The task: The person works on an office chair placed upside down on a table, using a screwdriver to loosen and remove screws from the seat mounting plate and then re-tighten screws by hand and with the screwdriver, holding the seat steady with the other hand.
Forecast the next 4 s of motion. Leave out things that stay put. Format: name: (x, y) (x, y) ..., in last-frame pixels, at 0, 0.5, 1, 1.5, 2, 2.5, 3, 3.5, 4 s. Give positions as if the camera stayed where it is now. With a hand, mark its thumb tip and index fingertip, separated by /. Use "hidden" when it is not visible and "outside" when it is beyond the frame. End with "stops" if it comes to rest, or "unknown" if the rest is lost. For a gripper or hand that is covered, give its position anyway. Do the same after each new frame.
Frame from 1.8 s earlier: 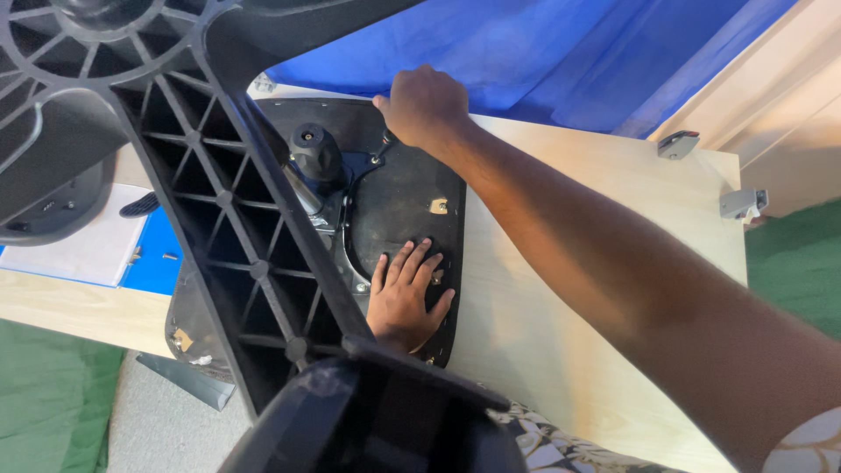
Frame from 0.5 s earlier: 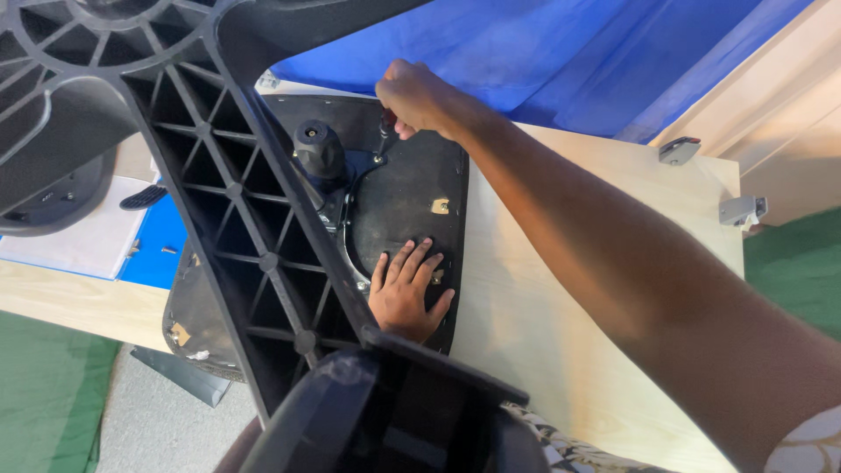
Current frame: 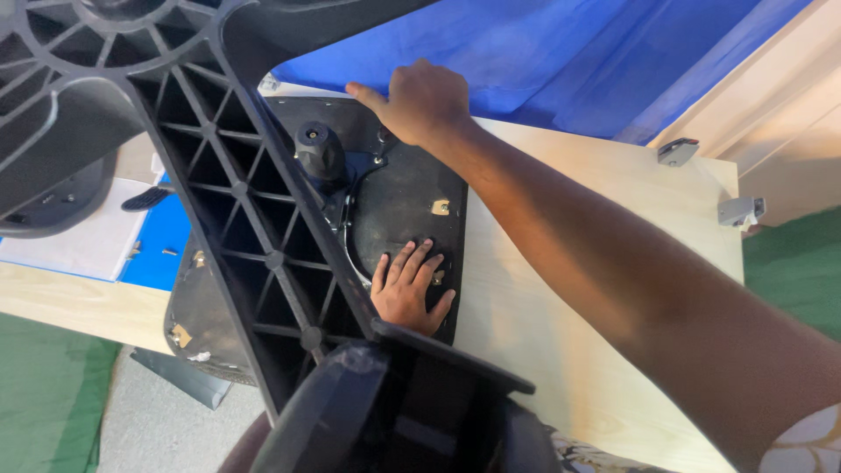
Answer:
right hand: (356, 93)/(408, 107) (379, 104)/(375, 100) (359, 100)/(390, 98) (398, 110)/(401, 103) (370, 100)/(397, 95) (388, 111)/(410, 113) (376, 108)/(387, 96) (386, 108)/(408, 103) (398, 129)/(402, 99)

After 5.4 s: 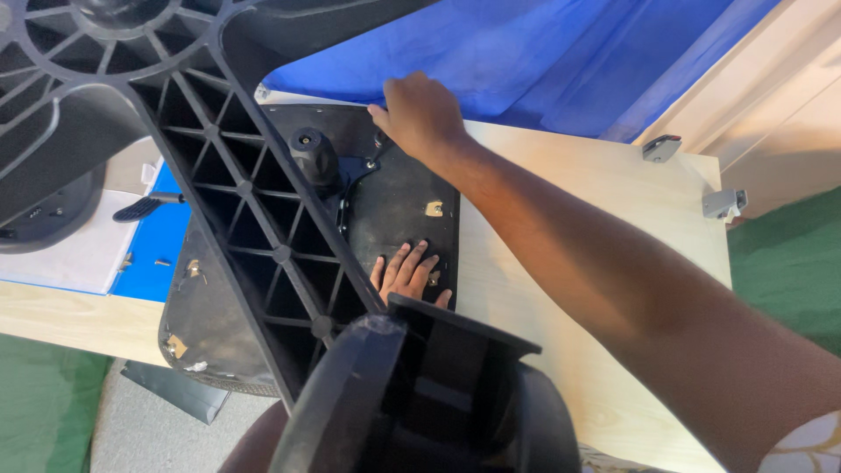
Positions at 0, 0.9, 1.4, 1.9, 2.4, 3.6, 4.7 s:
right hand: (372, 110)/(397, 102) (377, 107)/(404, 107) (374, 132)/(400, 120) (376, 116)/(404, 108) (376, 138)/(390, 125) (402, 116)/(389, 101) (386, 116)/(392, 102)

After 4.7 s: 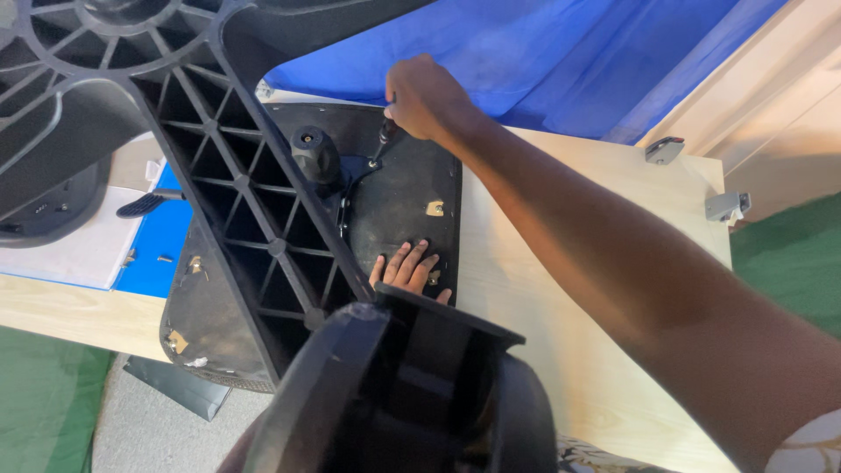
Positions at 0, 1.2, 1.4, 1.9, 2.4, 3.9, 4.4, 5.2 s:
left hand: (444, 292)/(430, 256) (442, 292)/(429, 255) (442, 292)/(429, 254) (443, 292)/(429, 256) (445, 286)/(432, 253) (435, 273)/(434, 257) (435, 270)/(432, 255) (441, 274)/(435, 254)
right hand: (386, 112)/(392, 98) (364, 103)/(394, 101) (380, 106)/(402, 77) (367, 114)/(392, 98) (366, 98)/(373, 89) (359, 88)/(397, 92) (386, 84)/(391, 126) (365, 97)/(377, 85)

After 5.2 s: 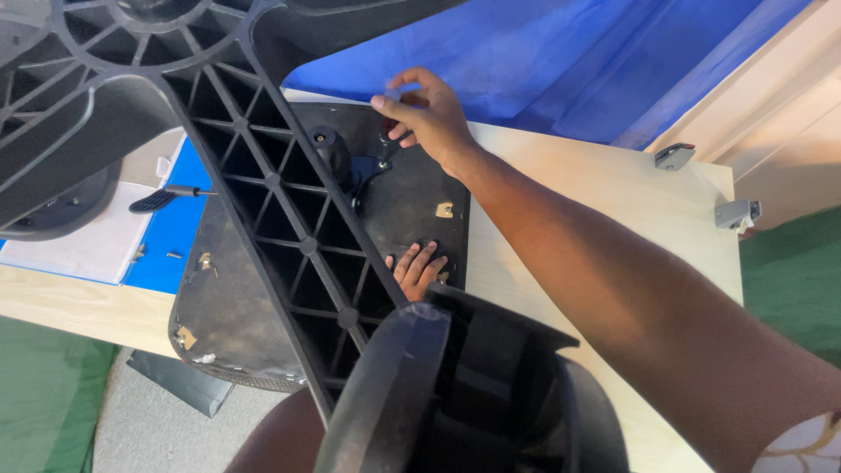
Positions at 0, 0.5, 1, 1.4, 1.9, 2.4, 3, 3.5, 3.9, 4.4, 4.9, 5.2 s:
left hand: (448, 277)/(442, 258) (451, 280)/(441, 259) (447, 284)/(443, 261) (445, 278)/(442, 261) (458, 291)/(442, 259) (457, 293)/(442, 259) (452, 294)/(439, 257) (456, 296)/(441, 258) (453, 296)/(440, 258) (453, 298)/(443, 260) (452, 296)/(440, 261) (452, 285)/(442, 253)
right hand: (378, 101)/(389, 90) (398, 81)/(385, 79) (395, 82)/(383, 77) (378, 95)/(375, 82) (383, 88)/(378, 75) (387, 86)/(376, 65) (385, 85)/(379, 68) (391, 88)/(381, 74) (400, 86)/(387, 69) (400, 86)/(389, 67) (395, 88)/(392, 73) (384, 87)/(382, 68)

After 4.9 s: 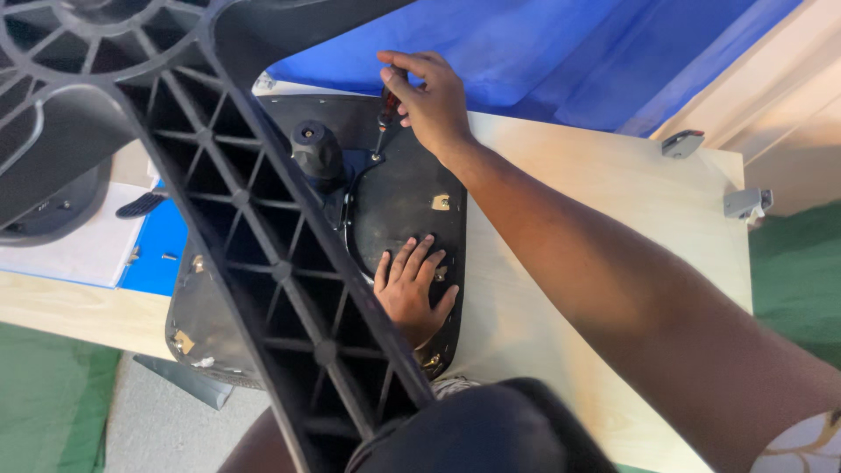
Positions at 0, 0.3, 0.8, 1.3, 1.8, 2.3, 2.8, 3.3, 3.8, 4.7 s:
screwdriver with dark red handle: (389, 105) (377, 104) (361, 109) (364, 104) (356, 111) (359, 108) (355, 106) stops
black star-shaped chair base with casters: (205, 138) (205, 138) (167, 133) (166, 126) (165, 116) (171, 105) (171, 105) (171, 105) (171, 105) (94, 150)
small silver screw: (376, 156) (369, 152) (354, 158) (355, 155) (354, 158) (356, 155) (356, 150) (357, 147) (355, 151) (351, 155)
left hand: (451, 290)/(437, 255) (451, 278)/(439, 246) (273, 273)/(362, 245) (141, 307)/(319, 255) (363, 288)/(383, 249) (418, 290)/(391, 254) (414, 296)/(394, 258) (414, 292)/(395, 258) (366, 243)/(382, 231) (143, 338)/(189, 320)
right hand: (384, 75)/(380, 59) (373, 75)/(369, 54) (354, 75)/(344, 53) (364, 72)/(353, 44) (353, 75)/(341, 50) (356, 75)/(339, 40) (346, 75)/(339, 48) (345, 78)/(336, 57) (338, 83)/(331, 56) (343, 73)/(333, 49)

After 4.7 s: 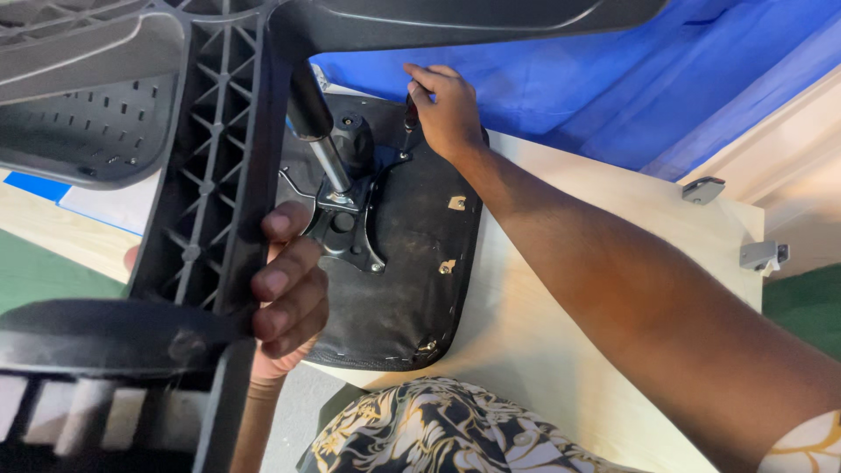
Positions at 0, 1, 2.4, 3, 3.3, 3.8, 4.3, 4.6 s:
black star-shaped chair base with casters: (218, 99) (236, 87) stops
left hand: (240, 233)/(277, 225) (452, 308)/(437, 263) stops

